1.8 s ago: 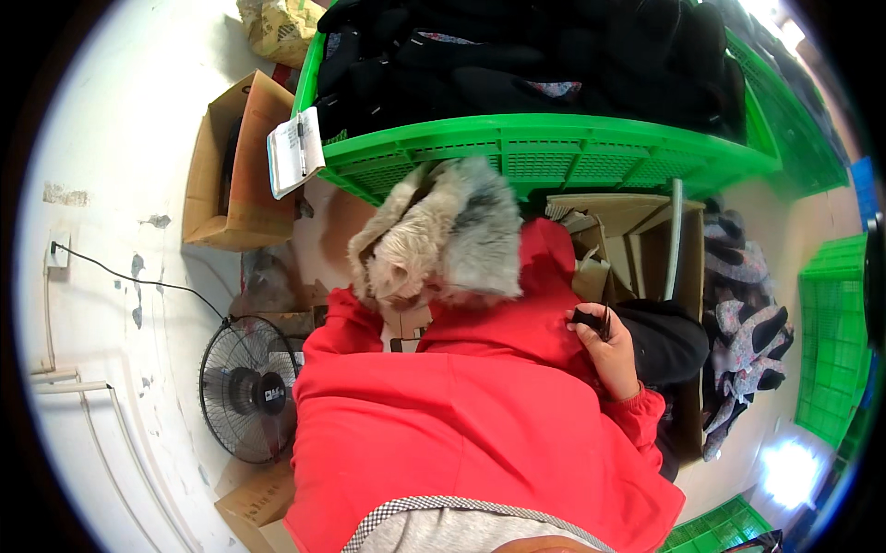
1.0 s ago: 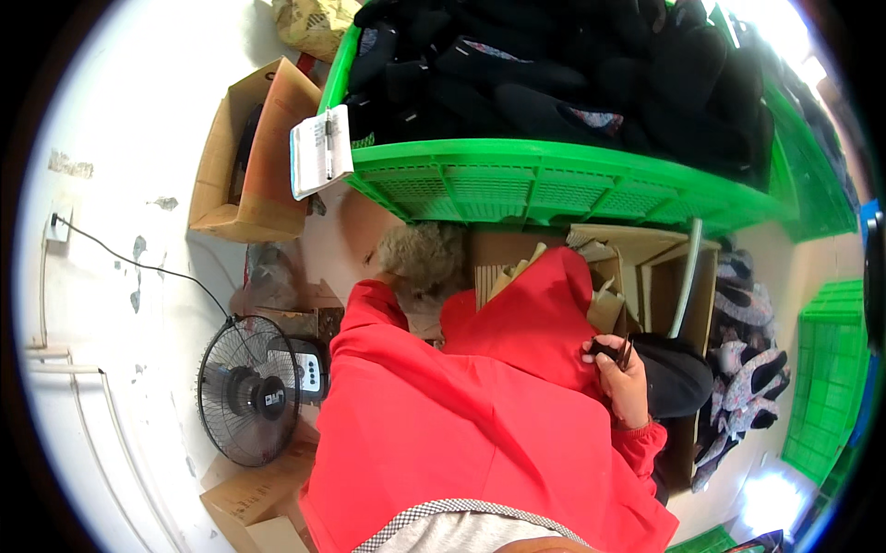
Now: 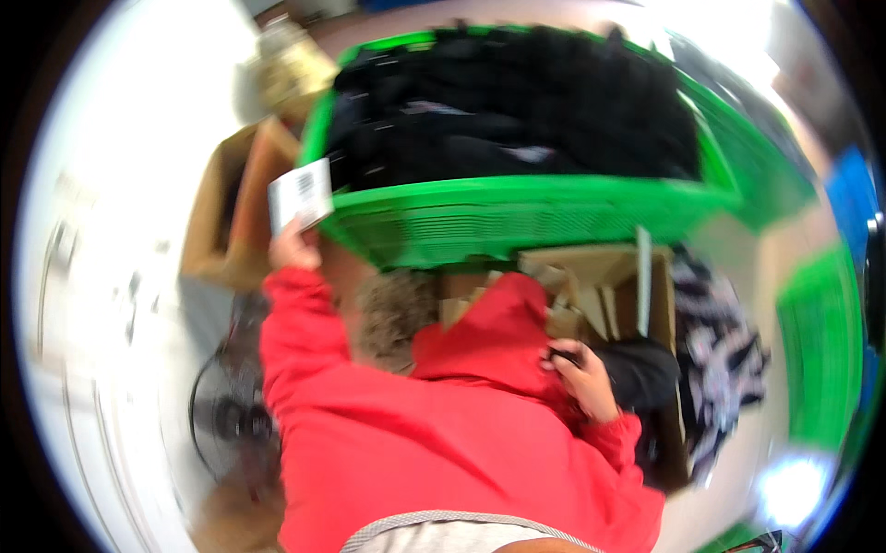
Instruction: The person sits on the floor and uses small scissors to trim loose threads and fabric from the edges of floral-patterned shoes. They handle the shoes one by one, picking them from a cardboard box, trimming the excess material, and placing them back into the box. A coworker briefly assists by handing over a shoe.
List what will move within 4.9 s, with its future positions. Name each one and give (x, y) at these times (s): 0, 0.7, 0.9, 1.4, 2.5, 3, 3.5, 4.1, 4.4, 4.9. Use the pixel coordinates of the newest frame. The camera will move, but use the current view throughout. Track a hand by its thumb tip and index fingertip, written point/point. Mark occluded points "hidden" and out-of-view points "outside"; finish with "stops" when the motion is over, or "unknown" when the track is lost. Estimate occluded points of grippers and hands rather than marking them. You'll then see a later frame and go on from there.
white notepad with clipped pen: (300, 196) (668, 328) (691, 424) outside outside stops
small black thread snips: (565, 357) (678, 449) (673, 499) outside outside outside outside stops
left hand: (304, 231)/(298, 224) (671, 325)/(667, 326) (713, 408)/(707, 410) (659, 546)/(652, 545) (635, 519)/(629, 521) stops
right hand: (556, 359)/(551, 347) (681, 443)/(677, 427) (677, 491)/(681, 478) outside outside outside outside outside outside outside

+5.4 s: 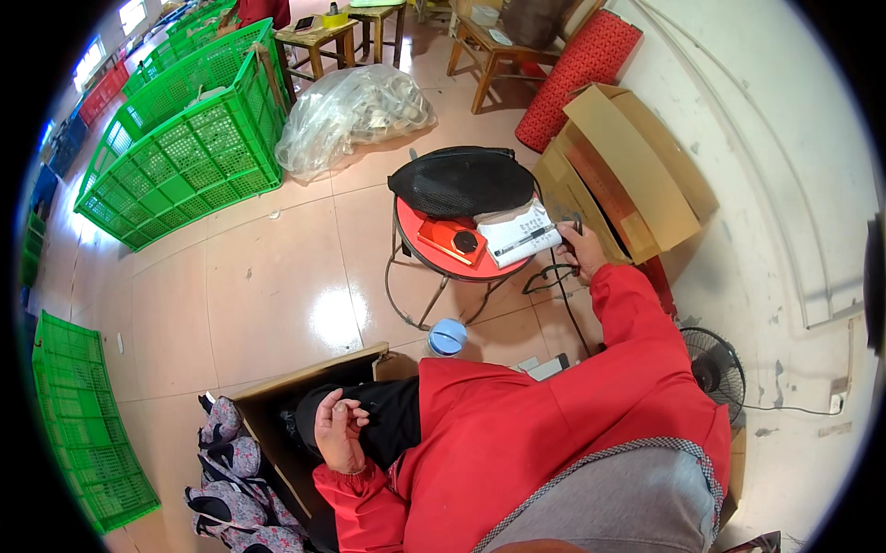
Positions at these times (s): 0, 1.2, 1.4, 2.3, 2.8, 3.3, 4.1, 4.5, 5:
small black thread snips: (574, 228) (200, 273) (231, 398) (346, 440) (335, 472) (362, 504) (363, 502) (351, 483) (354, 506)
floral shoe with black lining: hidden outside outside (271, 544) outside outside stops
left hand: (340, 404)/(340, 392) (368, 462)/(362, 449) (372, 509)/(362, 498) (285, 536)/(287, 527) outside/(357, 544) outside (355, 532)/(342, 526) stops
right hand: (562, 228)/(559, 227) (210, 266)/(172, 239) (219, 395)/(195, 396) (347, 451)/(341, 456) (340, 487)/(331, 483) (372, 523)/(366, 518) (376, 520)/(371, 515) (352, 493)/(343, 480) (363, 513)/(353, 505)

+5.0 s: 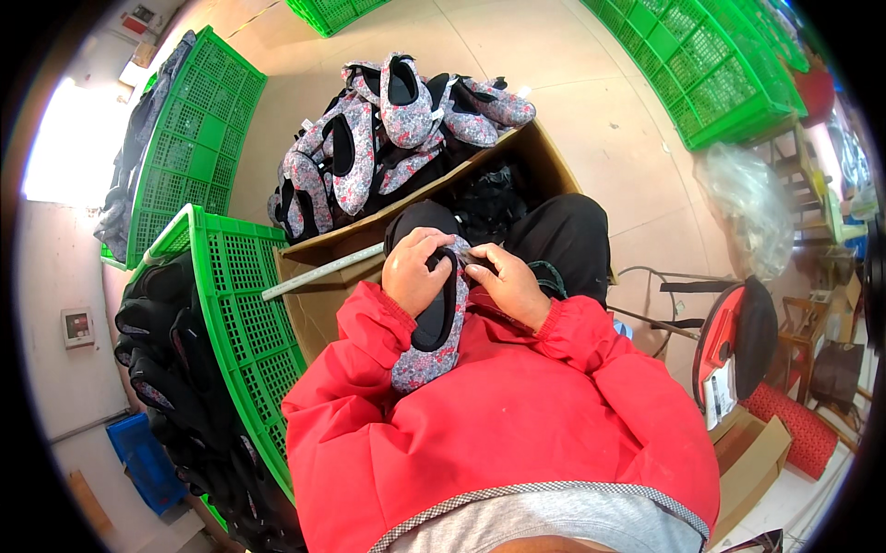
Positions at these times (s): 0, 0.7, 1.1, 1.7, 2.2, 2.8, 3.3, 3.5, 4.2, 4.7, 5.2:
small black thread snips: (475, 259) (472, 249) (451, 233) (451, 180) (449, 235) (460, 238) (479, 259) (482, 264) (539, 218) (535, 229) (507, 247)
floral shoe with black lining: (435, 317) (447, 318) (443, 314) (471, 277) (469, 310) (454, 314) (411, 301) (386, 298) (429, 212) (446, 241) (476, 264)
left hand: (446, 260)/(450, 242) (440, 261)/(442, 234) (425, 250)/(415, 243) (429, 222)/(433, 184) (420, 256)/(429, 245) (423, 279)/(457, 268) (361, 275)/(405, 256) (380, 293)/(381, 260) (406, 240)/(412, 226) (439, 239)/(428, 241) (471, 256)/(471, 248)
right hand: (469, 269)/(472, 256) (470, 254)/(472, 249) (443, 262)/(450, 227) (463, 197)/(457, 181) (465, 252)/(452, 242) (449, 263)/(441, 261) (472, 266)/(458, 274) (477, 278)/(462, 273) (497, 237)/(507, 215) (496, 251)/(504, 230) (477, 271)/(479, 250)

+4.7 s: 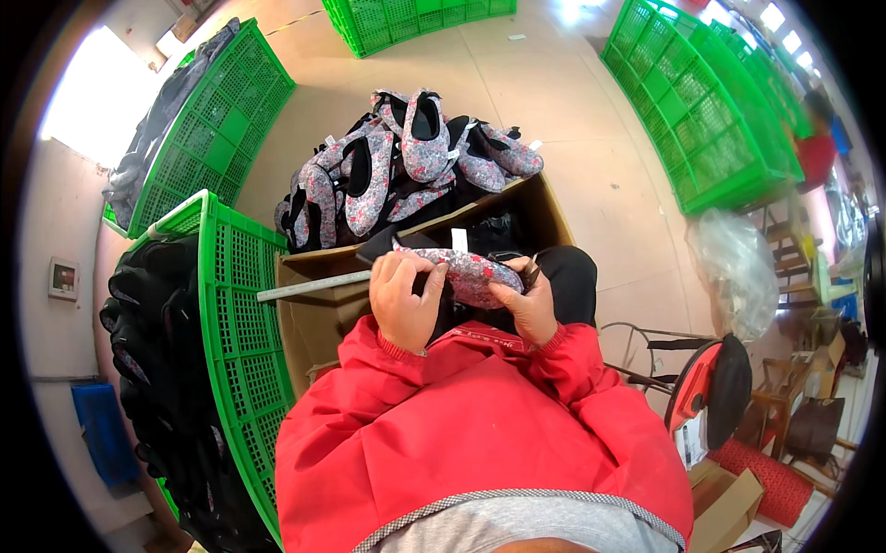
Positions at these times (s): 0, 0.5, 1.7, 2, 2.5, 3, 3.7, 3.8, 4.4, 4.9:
small black thread snips: (529, 272) (501, 286) (492, 280) (489, 282) (514, 268) (507, 260) (490, 295) (490, 296) (526, 280) (524, 280)
floral shoe with black lining: (450, 270) (473, 294) (464, 301) (461, 302) (464, 305) (469, 302) stops
left hand: (441, 269)/(431, 269) (468, 288)/(470, 281) (473, 270)/(470, 268) (472, 269)/(469, 267) (478, 266)/(474, 266) (480, 284)/(477, 281) (484, 284)/(482, 281) (484, 284)/(482, 280) (474, 266)/(479, 257) (481, 265)/(477, 265)
right hand: (491, 288)/(500, 270) (470, 305)/(474, 285) (479, 297)/(477, 286) (475, 294)/(481, 290) (493, 272)/(492, 276) (519, 255)/(510, 266) (505, 299)/(503, 293) (504, 299)/(503, 293) (520, 286)/(514, 278) (506, 287)/(505, 289)

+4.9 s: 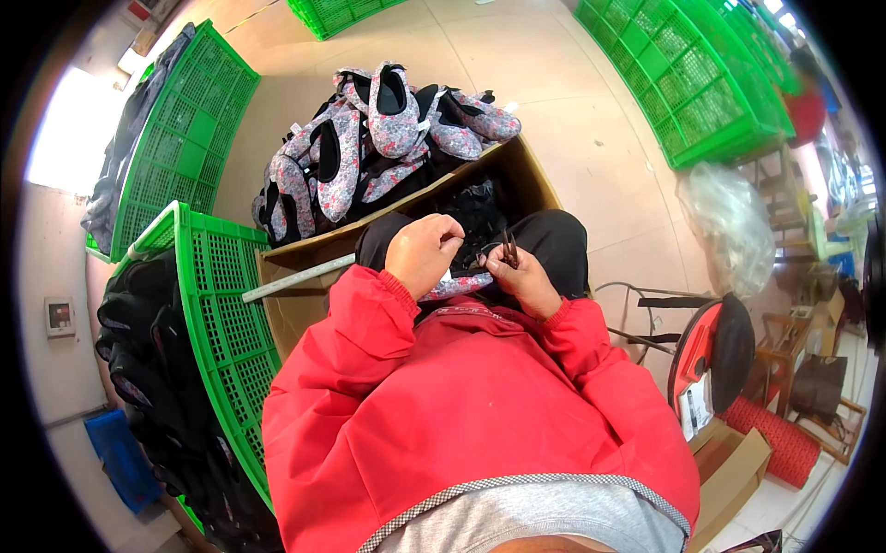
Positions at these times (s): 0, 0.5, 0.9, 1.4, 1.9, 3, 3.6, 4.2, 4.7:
small black thread snips: (509, 250) (512, 246) (510, 243) (499, 266) (495, 264) (534, 237) (471, 275) (440, 288) (451, 281)
floral shoe with black lining: (458, 283) (473, 281) (477, 276) (477, 277) (475, 278) (497, 252) (456, 281) (429, 307) (433, 308)
left hand: (461, 240)/(458, 240) (482, 264)/(477, 260) (483, 251)/(479, 250) (484, 250)/(480, 253) (483, 246)/(479, 246) (457, 234)/(464, 241) (432, 260)/(444, 271) (416, 295)/(420, 296) (423, 297)/(400, 301)
right hand: (490, 260)/(490, 262) (494, 250)/(490, 256) (521, 231)/(505, 235) (501, 276)/(494, 268) (499, 274)/(494, 262) (508, 257)/(527, 253) (460, 305)/(461, 280) (436, 312)/(434, 299) (434, 298)/(443, 296)

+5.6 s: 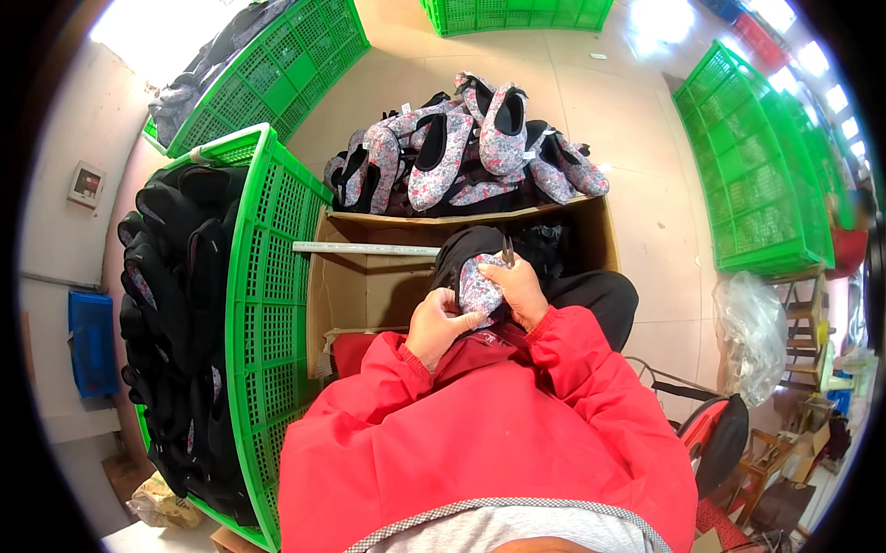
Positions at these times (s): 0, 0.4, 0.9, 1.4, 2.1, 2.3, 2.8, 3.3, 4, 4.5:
small black thread snips: (508, 253) (507, 255) (490, 276) (516, 260) (535, 290) (540, 289) (539, 290) (501, 260) (481, 264) (511, 257)
floral shoe with black lining: (480, 286) (479, 286) (453, 281) (467, 272) (483, 283) (481, 281) (478, 280) (471, 270) (460, 244) (452, 249)
left hand: (480, 313)/(464, 305) (478, 312)/(456, 307) (422, 288)/(421, 283) (477, 295)/(472, 269) (493, 306)/(491, 289) (493, 304)/(491, 288) (488, 299)/(487, 282) (476, 298)/(476, 278) (439, 231)/(437, 231) (470, 281)/(476, 274)
right hand: (483, 266)/(486, 263) (481, 264)/(485, 263) (474, 279)/(469, 277) (499, 263)/(489, 262) (515, 297)/(525, 290) (518, 307)/(519, 293) (519, 306)/(520, 290) (493, 272)/(497, 258) (473, 279)/(478, 272) (490, 266)/(494, 266)

